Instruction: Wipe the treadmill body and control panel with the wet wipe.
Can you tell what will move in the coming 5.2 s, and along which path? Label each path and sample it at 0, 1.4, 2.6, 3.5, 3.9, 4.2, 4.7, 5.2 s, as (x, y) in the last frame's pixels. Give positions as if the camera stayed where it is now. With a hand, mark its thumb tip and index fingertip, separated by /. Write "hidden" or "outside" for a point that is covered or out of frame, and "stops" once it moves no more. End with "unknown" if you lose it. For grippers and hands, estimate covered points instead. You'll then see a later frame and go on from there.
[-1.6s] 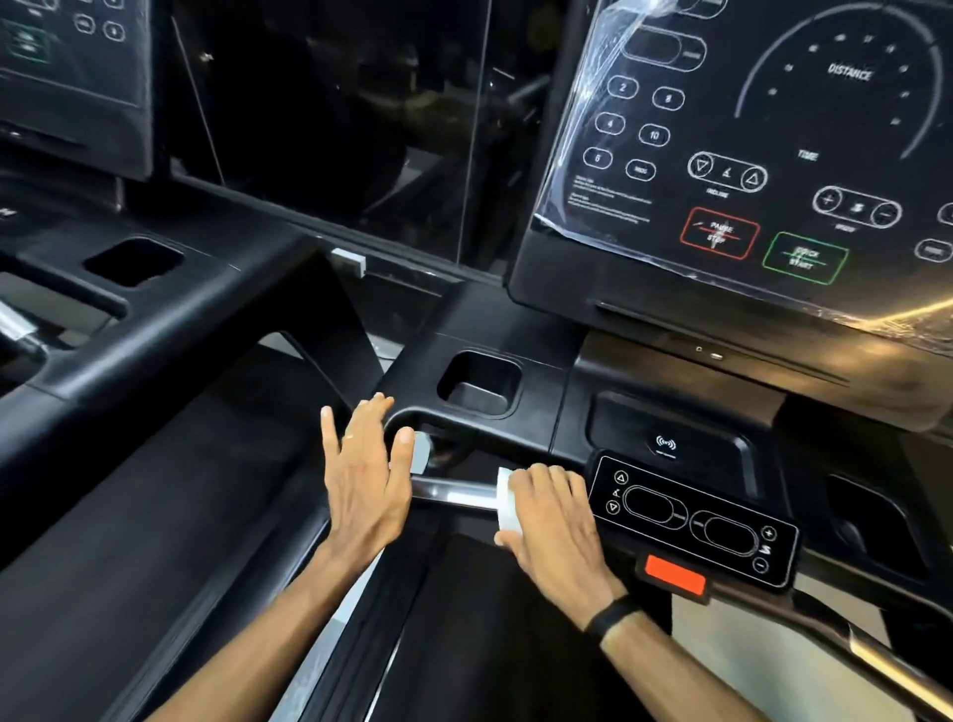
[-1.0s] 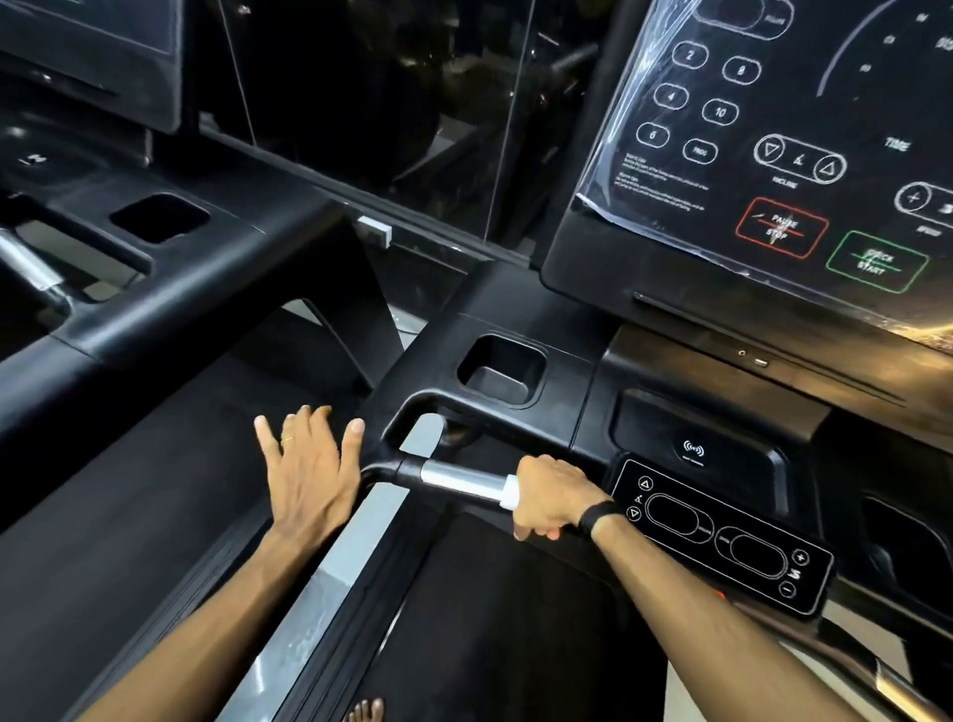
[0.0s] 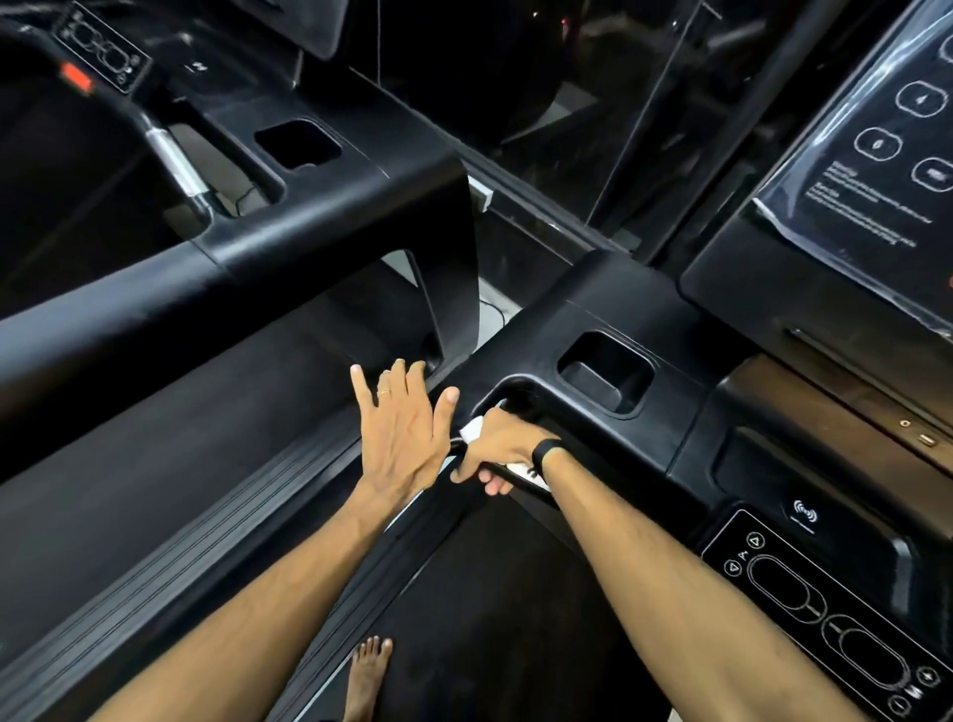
white wet wipe: (474, 432) (765, 660) outside outside outside outside outside outside
left hand: (445, 384)/(413, 375) (775, 624)/(751, 542) outside outside/(921, 669) outside/(921, 669) outside/(917, 664) stops
right hand: (460, 480)/(472, 469) (764, 640)/(773, 598) outside outside outside outside outside outside

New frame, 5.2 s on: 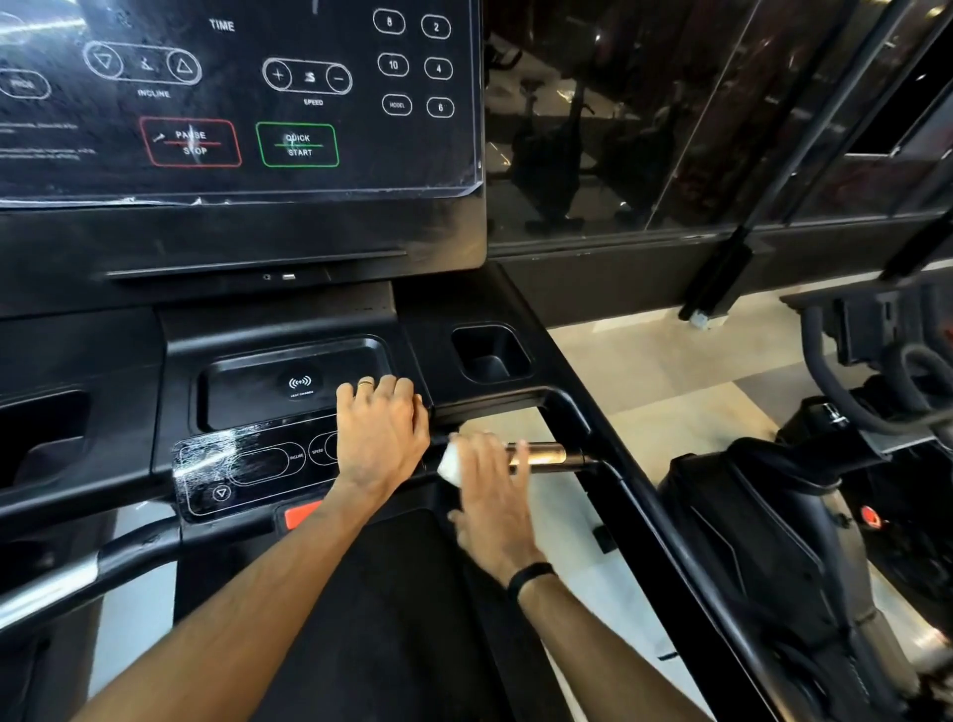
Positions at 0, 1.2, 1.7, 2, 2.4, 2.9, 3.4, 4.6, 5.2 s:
white wet wipe: (450, 463) (434, 423) (363, 384) (389, 406) (239, 447) (168, 414) (101, 382) (140, 375) outside
left hand: (410, 400)/(395, 411) (396, 397)/(370, 381) (249, 426)/(225, 407) (218, 413)/(208, 397) (140, 407)/(145, 389) (71, 428)/(94, 423) (51, 415)/(46, 408) (102, 385)/(84, 409) outside
right hand: (453, 522)/(460, 442) (438, 419)/(421, 432) (357, 377)/(350, 388) (385, 426)/(402, 379) (160, 522)/(232, 421) (169, 474)/(163, 470) (99, 370)/(84, 374) (124, 373)/(114, 370) outside

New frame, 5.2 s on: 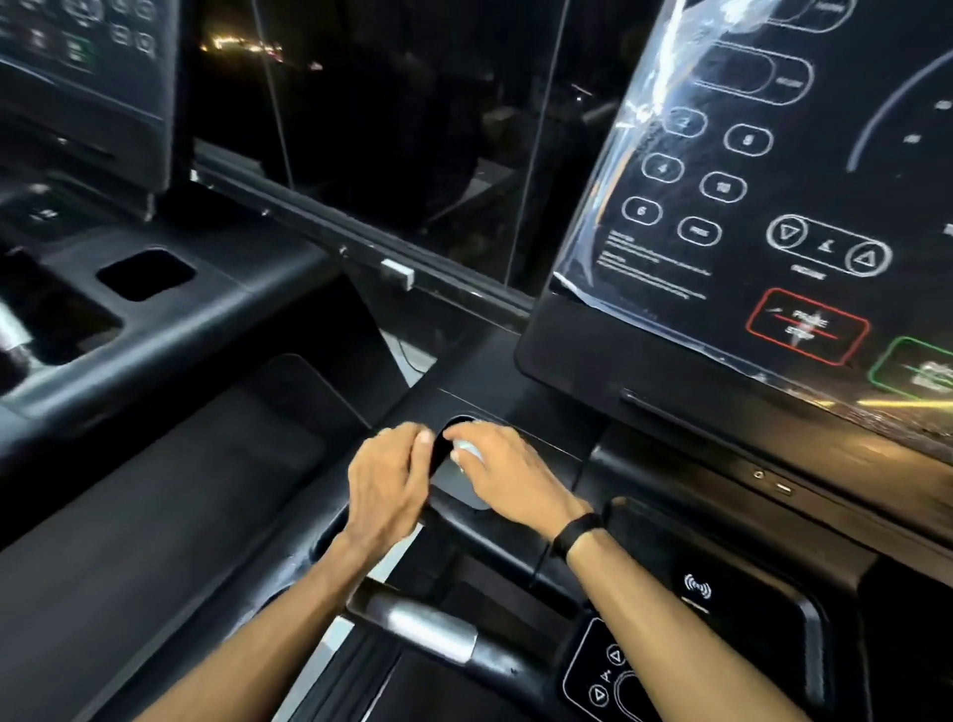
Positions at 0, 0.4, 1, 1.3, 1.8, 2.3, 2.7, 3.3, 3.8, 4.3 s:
white wet wipe: (466, 451) (348, 473) (286, 510) (356, 474) (349, 482) (336, 490) (282, 521) (335, 476) (364, 478) (343, 460)
left hand: (423, 432)/(429, 450) (231, 452)/(250, 437) (175, 504)/(208, 494) (172, 500)/(210, 491) (180, 497)/(217, 506) (227, 498)/(244, 528) (268, 522)/(280, 545) (280, 463)/(296, 477) (322, 473)/(323, 477) (308, 469)/(304, 471)
right hand: (458, 449)/(445, 433) (294, 540)/(325, 476) (249, 531)/(319, 515) (339, 512)/(352, 471) (324, 523)/(351, 466) (324, 527)/(327, 485) (256, 539)/(294, 527) (309, 527)/(329, 479) (342, 541)/(352, 474) (327, 492)/(333, 462)

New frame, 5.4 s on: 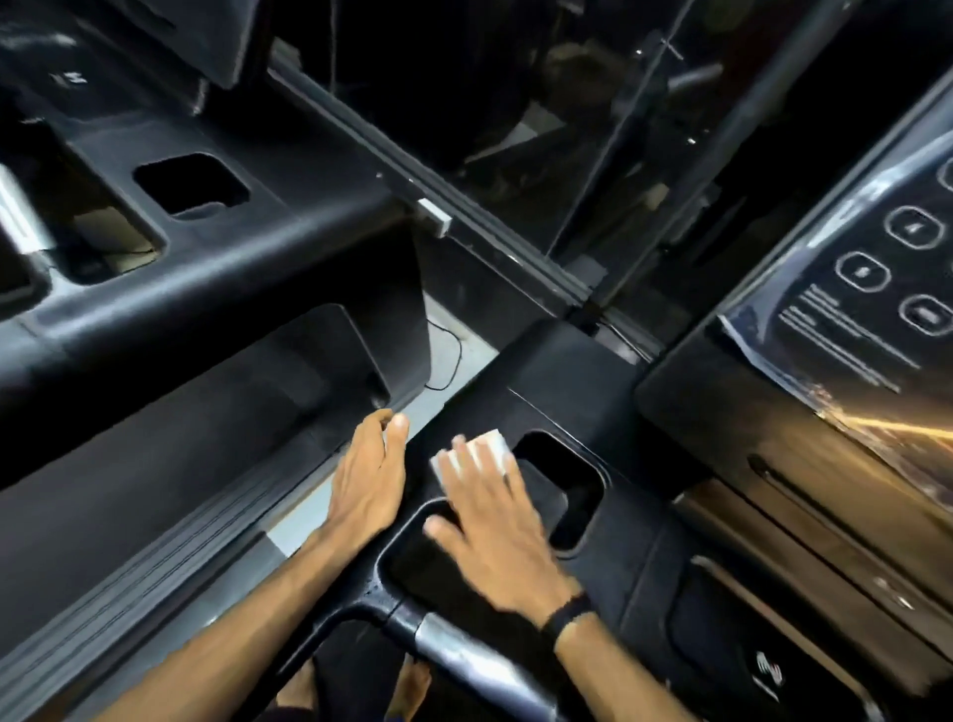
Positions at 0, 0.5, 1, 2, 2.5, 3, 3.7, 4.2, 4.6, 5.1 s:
white wet wipe: (471, 459) (631, 576) (601, 561) (506, 480) (517, 476) (528, 468) (548, 496) (561, 401) (524, 393) (582, 434)
left hand: (399, 415)/(397, 411) (465, 435)/(441, 413) (463, 440)/(437, 422) (467, 408)/(460, 389) (473, 415)/(459, 391) (473, 414)/(460, 390) (473, 413)/(460, 393) (469, 409)/(457, 385) (451, 394)/(442, 372) (498, 394)/(478, 365)
right hand: (431, 512)/(446, 454) (548, 588)/(622, 538) (507, 584)/(592, 536) (480, 505)/(521, 459) (523, 494)/(516, 483) (503, 477)/(516, 465) (482, 474)/(506, 527) (562, 417)/(560, 400) (460, 420)/(490, 381) (541, 448)/(573, 412)

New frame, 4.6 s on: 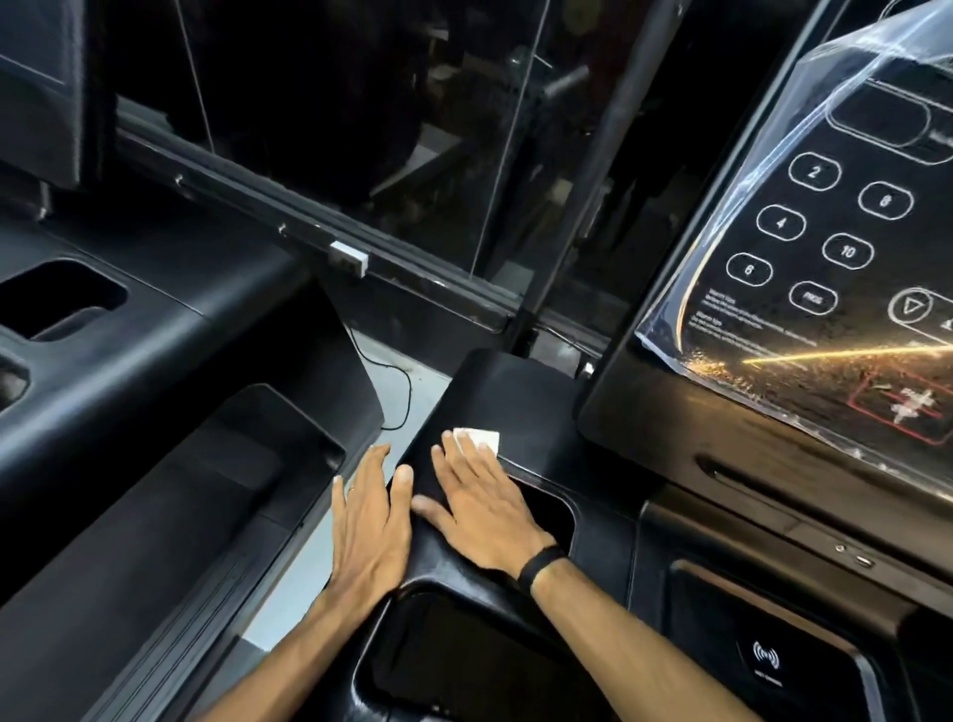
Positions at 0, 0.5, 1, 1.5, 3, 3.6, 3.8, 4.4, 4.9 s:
white wet wipe: (476, 444) (542, 473) (517, 407) (468, 378) (597, 574) outside outside (839, 704) (661, 609)
left hand: (399, 470)/(387, 441) (449, 452)/(423, 422) (441, 449)/(418, 420) (402, 433)/(380, 415) (602, 510)/(588, 510) outside outside (729, 573)/(719, 568) (668, 569)/(643, 543)
right hand: (415, 491)/(439, 437) (504, 502)/(529, 449) (464, 436)/(499, 393) (422, 402)/(456, 414) (621, 597)/(586, 573) outside outside outside/(810, 654) (671, 638)/(650, 563)

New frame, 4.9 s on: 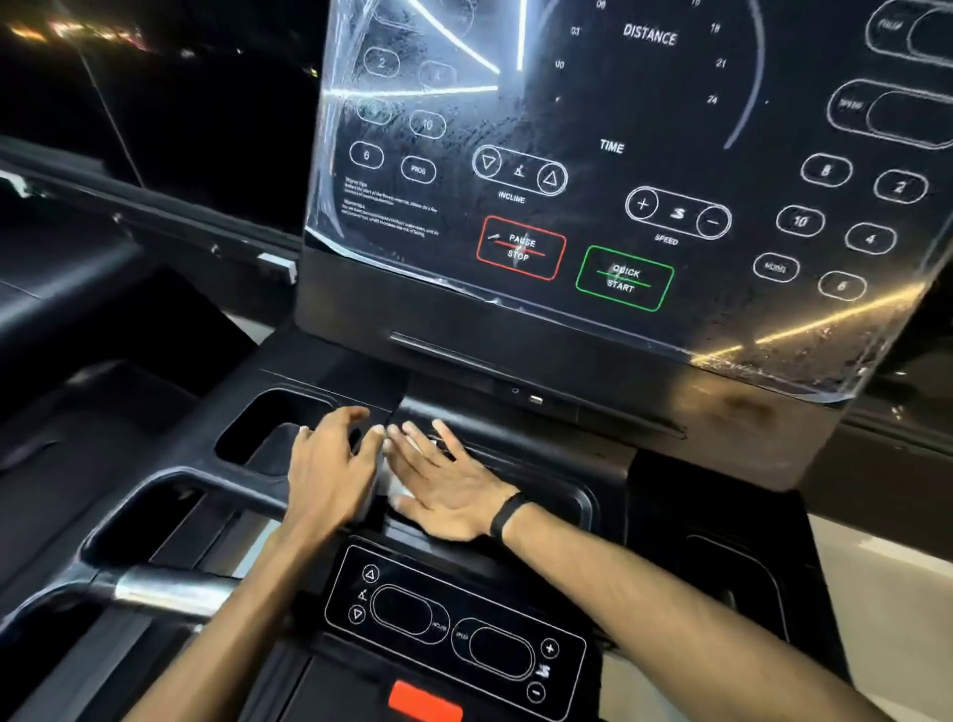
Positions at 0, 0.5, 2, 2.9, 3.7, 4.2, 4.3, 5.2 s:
white wet wipe: (393, 473) (564, 496) (513, 429) (635, 594) (788, 520) (804, 532) (807, 545) (842, 717)
left hand: (375, 430)/(367, 416) (445, 423)/(442, 418) (413, 415)/(407, 440) (590, 517)/(596, 505) (649, 498)/(649, 495) (630, 501)/(651, 498) (635, 504)/(659, 503) (682, 519)/(663, 518)
right hand: (394, 493)/(390, 439) (566, 512)/(554, 459) (506, 487)/(497, 431) (633, 599)/(633, 558) (764, 517)/(793, 506) (783, 538)/(802, 522) (821, 580)/(823, 586) (782, 694)/(856, 697)

